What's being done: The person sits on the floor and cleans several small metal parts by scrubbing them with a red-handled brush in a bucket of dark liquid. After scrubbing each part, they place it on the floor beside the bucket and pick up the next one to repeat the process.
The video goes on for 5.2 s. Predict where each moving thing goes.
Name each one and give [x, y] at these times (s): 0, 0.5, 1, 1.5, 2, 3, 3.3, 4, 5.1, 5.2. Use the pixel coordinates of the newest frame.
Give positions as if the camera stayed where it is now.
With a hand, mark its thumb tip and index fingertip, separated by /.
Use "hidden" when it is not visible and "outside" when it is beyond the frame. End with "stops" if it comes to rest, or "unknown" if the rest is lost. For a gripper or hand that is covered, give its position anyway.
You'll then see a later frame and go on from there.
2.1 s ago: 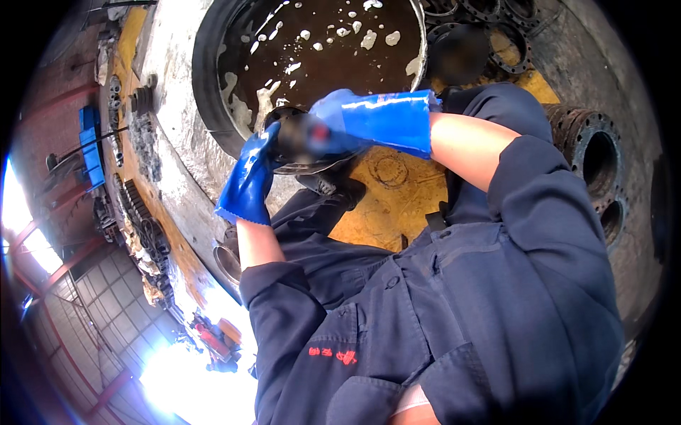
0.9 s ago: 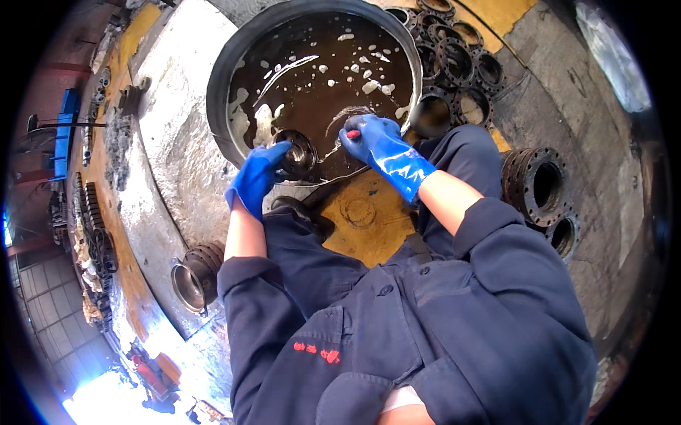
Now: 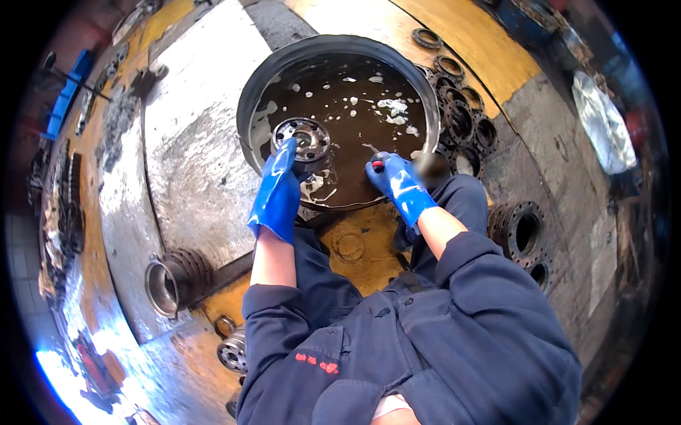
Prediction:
red-handled brush: [377, 166] [407, 145] [408, 140] [387, 159] [372, 164] [365, 165] [366, 165] [379, 159] [404, 144] [402, 145]
round metal hub with holes: [301, 142] [302, 151] [291, 156] [302, 150] [298, 153] [294, 151] [296, 151] hidden [311, 314] [312, 316]
left hand: [296, 134]/[306, 130] [314, 134]/[315, 127] [315, 146]/[307, 138] [316, 149]/[313, 141] [282, 149]/[288, 142] [277, 147]/[279, 144] [276, 147]/[279, 144] unknown
right hand: [369, 166]/[375, 166] [391, 151]/[392, 151] [391, 150]/[394, 151] [374, 164]/[378, 163] [366, 168]/[373, 166] [363, 170]/[369, 167] [363, 169]/[369, 167] [366, 164]/[375, 166] [388, 152]/[392, 155] [386, 154]/[390, 158]

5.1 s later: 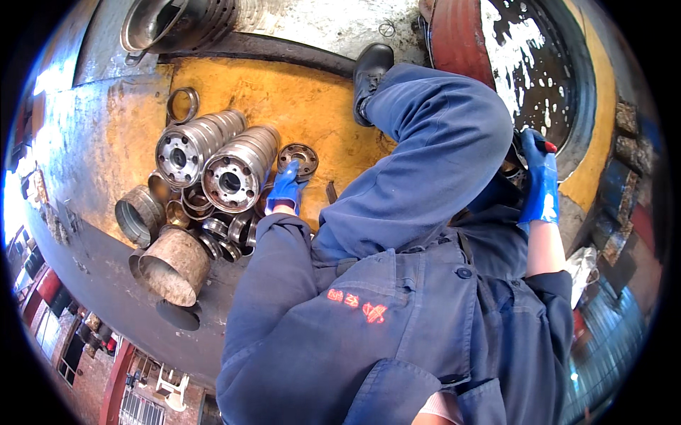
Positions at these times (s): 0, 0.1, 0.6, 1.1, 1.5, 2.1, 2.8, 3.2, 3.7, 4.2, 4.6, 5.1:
red-handled brush: [541, 146] [540, 144] [538, 137] [509, 122] [508, 111] [480, 111] [479, 105] [480, 108] [481, 107] [492, 102] [488, 96] [507, 82]
round metal hub with holes: hidden hidden hidden hidden hidden hidden hidden hidden hidden [510, 3] [489, 2] [503, 40]
left hand: [295, 163]/[292, 157] [292, 163]/[287, 157] [278, 174]/[276, 168] [194, 207]/[210, 196] outside [507, 22]/outside outside outside outside outside/[502, 2] [490, 1]/[489, 2] [502, 34]/[496, 32]
right hand: [526, 132]/[522, 135] [524, 131]/[520, 134] [520, 128]/[517, 131] [505, 119]/[502, 118] [508, 121]/[503, 123] [486, 124]/[482, 120] [486, 121]/[483, 117] [487, 123]/[484, 119] [488, 120]/[485, 117] [495, 119]/[490, 115] [489, 123]/[483, 114] [503, 98]/[499, 97]

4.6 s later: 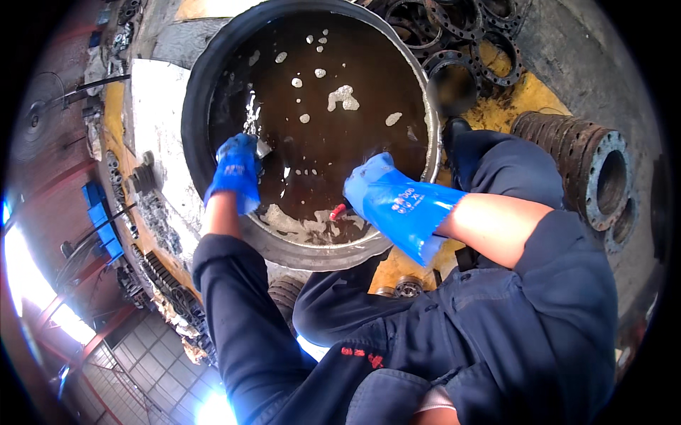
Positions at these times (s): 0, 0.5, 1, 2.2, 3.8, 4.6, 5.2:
red-handled brush: [343, 208] [325, 174] [321, 158] [309, 178] [304, 171] [308, 176] [305, 191]
round metal hub with holes: [253, 152] [279, 202] [305, 217] [299, 223] [299, 214] [300, 221] [302, 220]
left hand: [251, 156]/[253, 148] [274, 220]/[276, 210] [306, 227]/[303, 209] [283, 225]/[294, 213] [261, 225]/[274, 207] [267, 221]/[282, 208] [278, 211]/[276, 208]
right hand: [372, 206]/[366, 200] [343, 181]/[347, 171] [312, 174]/[319, 177] [307, 191]/[309, 190] [290, 183]/[303, 186] [305, 185]/[316, 186] [307, 207]/[313, 194]

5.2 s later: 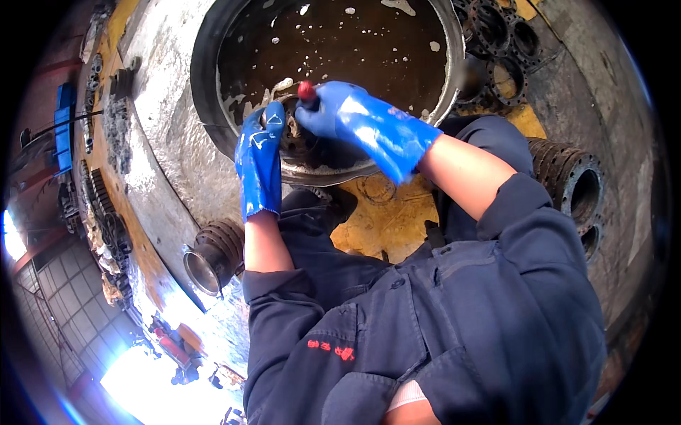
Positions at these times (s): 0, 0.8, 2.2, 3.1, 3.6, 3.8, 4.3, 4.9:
red-handled brush: [306, 103] [327, 103] [327, 106] [336, 93] [323, 100] [314, 121] [333, 100] [319, 108]
round metal hub with holes: [292, 130] [292, 125] [302, 142] [294, 134] [303, 141] [293, 143] [301, 135] [294, 138]
left hand: [277, 106]/[267, 113] [275, 106]/[268, 112] [298, 103]/[298, 116] [280, 131]/[263, 127] [289, 110]/[292, 116] [285, 99]/[289, 113] [286, 107]/[286, 113] [280, 130]/[264, 127]
right hand: [304, 117]/[311, 111] [323, 107]/[311, 116] [316, 125]/[324, 127] [332, 122]/[330, 118] [317, 115]/[319, 121] [312, 135]/[311, 127] [336, 106]/[338, 98] [314, 121]/[318, 123]

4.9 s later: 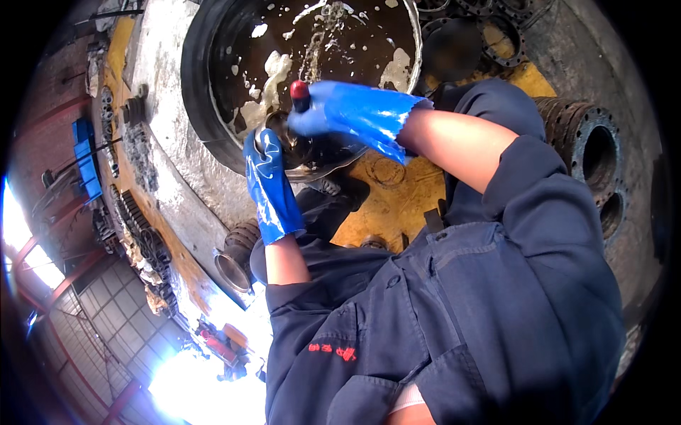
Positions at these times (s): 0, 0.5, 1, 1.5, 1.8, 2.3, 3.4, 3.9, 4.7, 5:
red-handled brush: [300, 106] [332, 73] [320, 113] [315, 90] [310, 98] [316, 84] [305, 60] [301, 89] [279, 96] [273, 97]
left hand: [268, 134]/[257, 132] [262, 106]/[280, 116] [251, 119]/[274, 122] [252, 116]/[274, 120] [252, 119]/[272, 120] [253, 117]/[270, 115] [280, 150]/[275, 120] [267, 140]/[273, 114] [280, 140]/[279, 124] [278, 142]/[277, 124]
right hand: [297, 120]/[304, 120] [320, 87]/[327, 93] [326, 132]/[308, 135] [315, 99]/[325, 97] [300, 112]/[301, 117] [309, 95]/[318, 97] [304, 80]/[308, 75] [305, 105]/[308, 101] [275, 106]/[282, 111] [264, 109]/[266, 120]

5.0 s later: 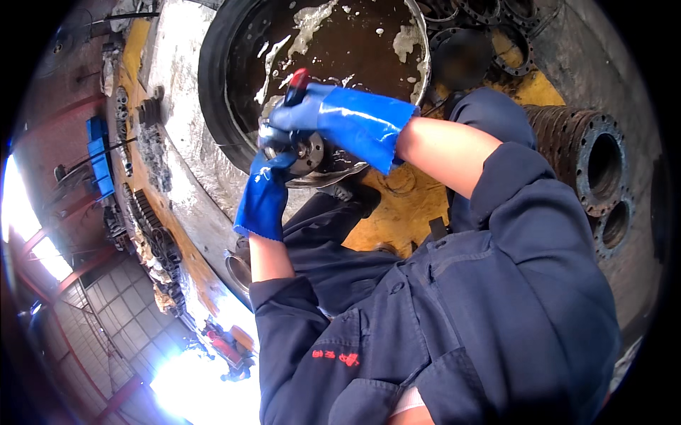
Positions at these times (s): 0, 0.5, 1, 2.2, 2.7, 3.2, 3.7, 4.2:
red-handled brush: [287, 106] [319, 94] [321, 123] [320, 100] [313, 129] [311, 138] [322, 113] [318, 115]
left hand: [292, 150]/[291, 132] [281, 141]/[288, 131] [267, 137]/[284, 134] [290, 130]/[288, 134] [288, 128]/[291, 136] [288, 134]/[285, 135] [291, 135]/[281, 139] [297, 128]/[280, 143]
right hand: [279, 118]/[281, 128] [316, 106]/[319, 113] [316, 134]/[324, 126] [318, 110]/[322, 117] [311, 139]/[306, 129] [313, 140]/[307, 129] [323, 126]/[321, 129] [308, 126]/[322, 132]

